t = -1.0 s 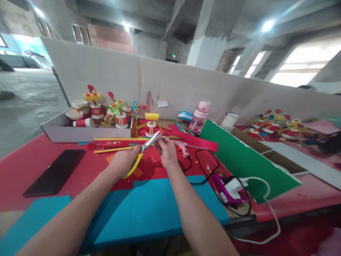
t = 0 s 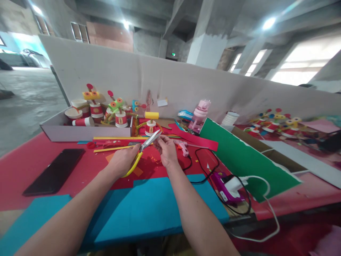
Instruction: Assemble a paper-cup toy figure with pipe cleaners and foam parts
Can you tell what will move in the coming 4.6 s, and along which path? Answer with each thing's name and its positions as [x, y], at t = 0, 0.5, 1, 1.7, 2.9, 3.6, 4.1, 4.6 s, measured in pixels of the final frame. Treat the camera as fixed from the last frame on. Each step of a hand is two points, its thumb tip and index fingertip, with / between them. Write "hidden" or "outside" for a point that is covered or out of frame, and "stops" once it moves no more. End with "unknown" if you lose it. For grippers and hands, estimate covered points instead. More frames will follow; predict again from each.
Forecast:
yellow-handled scissors: [141, 149] [141, 148] [141, 148] [141, 149] [129, 139] [123, 138] [131, 140] [127, 139]
small orange foam piece: [158, 137] [158, 137] [159, 137] [158, 139] [140, 148] [138, 146] [140, 150] [139, 146]
left hand: [137, 155]/[140, 147] [137, 155]/[139, 148] [137, 155]/[139, 150] [136, 156]/[138, 150] [143, 150]/[139, 140] [138, 145]/[133, 136] [142, 151]/[139, 141] [140, 147]/[136, 138]
right hand: [156, 137]/[158, 137] [156, 136]/[157, 137] [157, 137]/[158, 137] [157, 138]/[158, 138] [141, 148]/[142, 142] [140, 144]/[139, 147] [140, 149]/[142, 150] [140, 146]/[141, 146]

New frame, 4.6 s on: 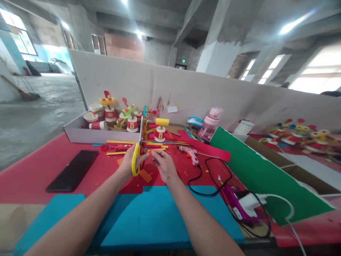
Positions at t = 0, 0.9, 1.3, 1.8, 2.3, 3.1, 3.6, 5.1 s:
yellow-handled scissors: [140, 144] [152, 154] [153, 155] [153, 155] [153, 155] [154, 155] [153, 155] [141, 146]
small orange foam piece: [150, 152] [165, 145] [166, 146] [167, 146] [167, 146] [168, 146] [168, 146] [149, 154]
left hand: [152, 154]/[148, 144] [148, 161]/[152, 153] [147, 162]/[151, 154] [148, 162]/[152, 154] [148, 162]/[151, 154] [149, 162]/[151, 154] [149, 161]/[150, 155] [153, 157]/[150, 147]
right hand: [152, 152]/[152, 152] [168, 144]/[170, 144] [168, 145]/[170, 145] [168, 146]/[170, 145] [167, 146]/[170, 145] [168, 145]/[171, 144] [169, 144]/[171, 144] [151, 155]/[151, 153]

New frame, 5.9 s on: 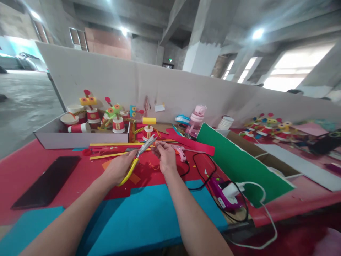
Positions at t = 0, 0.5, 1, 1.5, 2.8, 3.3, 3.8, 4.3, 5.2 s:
yellow-handled scissors: [137, 155] [138, 156] [138, 156] [138, 156] [125, 144] [128, 147] [120, 145] [124, 146] [136, 155]
small orange foam piece: [153, 144] [154, 145] [155, 144] [154, 144] [143, 152] [135, 158] [136, 153] [142, 153] [153, 145]
left hand: [135, 162]/[139, 153] [134, 161]/[137, 152] [133, 162]/[137, 154] [134, 162]/[137, 155] [137, 154]/[134, 143] [139, 158]/[136, 148] [135, 151]/[131, 142] [135, 153]/[134, 144] [131, 160]/[137, 152]
right hand: [155, 142]/[156, 142] [154, 143]/[155, 143] [154, 143]/[155, 143] [154, 143]/[155, 143] [144, 149]/[146, 146] [136, 158]/[138, 152] [146, 145]/[140, 151] [142, 150]/[144, 150] [153, 145]/[155, 145]

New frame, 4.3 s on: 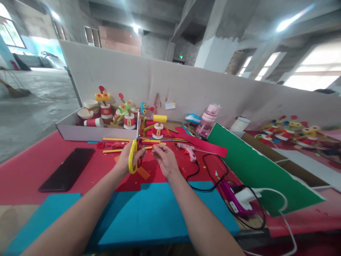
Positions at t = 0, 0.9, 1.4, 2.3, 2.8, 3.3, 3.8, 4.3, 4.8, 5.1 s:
yellow-handled scissors: [136, 142] [147, 151] [147, 151] [147, 151] [147, 151] [147, 152] [147, 149] [149, 152] [148, 147] [141, 142]
small orange foam piece: [153, 149] [165, 143] [165, 142] [165, 143] [165, 143] [165, 143] [165, 141] [167, 142] [164, 143] [149, 152]
left hand: [147, 149]/[145, 140] [141, 156]/[147, 148] [142, 157]/[148, 149] [141, 157]/[147, 149] [140, 157]/[147, 149] [140, 157]/[147, 149] [143, 156]/[147, 149] [144, 159]/[147, 153] [150, 156]/[151, 149] [151, 153]/[148, 142]
right hand: [154, 146]/[155, 146] [164, 142]/[166, 142] [164, 143]/[166, 142] [164, 143]/[166, 142] [164, 143]/[166, 142] [164, 143]/[166, 142] [166, 140]/[169, 141] [166, 141]/[170, 141] [164, 142]/[166, 142] [148, 153]/[151, 151]

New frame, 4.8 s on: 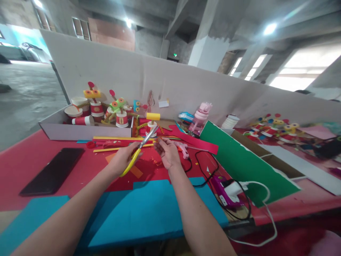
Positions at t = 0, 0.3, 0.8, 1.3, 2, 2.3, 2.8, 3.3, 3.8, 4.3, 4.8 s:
yellow-handled scissors: [141, 146] [133, 140] [136, 143] [123, 138] [134, 142] [123, 138] [125, 140] [141, 147] stops
small orange foam piece: [157, 141] [142, 150] [138, 154] [139, 145] [140, 152] [140, 145] [141, 145] [158, 138] stops
left hand: [143, 154]/[144, 147] [143, 151]/[140, 140] [141, 156]/[142, 145] [139, 145]/[133, 136] [142, 153]/[141, 140] [139, 145]/[134, 136] [141, 146]/[135, 137] [137, 155]/[140, 146] [135, 156]/[141, 148] stops
right hand: [157, 140]/[159, 140] [141, 152]/[144, 150] [140, 157]/[139, 149] [139, 148]/[140, 148] [140, 155]/[141, 155] [141, 147]/[143, 145] [142, 146]/[143, 146] [160, 138]/[162, 138] stops

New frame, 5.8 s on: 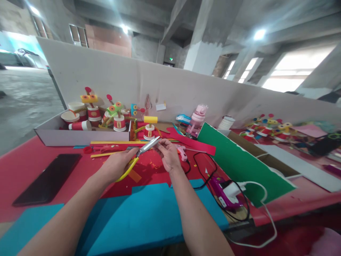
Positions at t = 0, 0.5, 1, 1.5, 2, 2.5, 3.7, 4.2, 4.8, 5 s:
left hand: [132, 161]/[138, 153] [132, 160]/[138, 153] [131, 160]/[137, 153] [130, 160]/[137, 152] [128, 159]/[136, 150] [128, 161]/[136, 152] [128, 160]/[136, 152] [127, 160]/[136, 150] [128, 160]/[136, 151] [126, 157]/[133, 148]

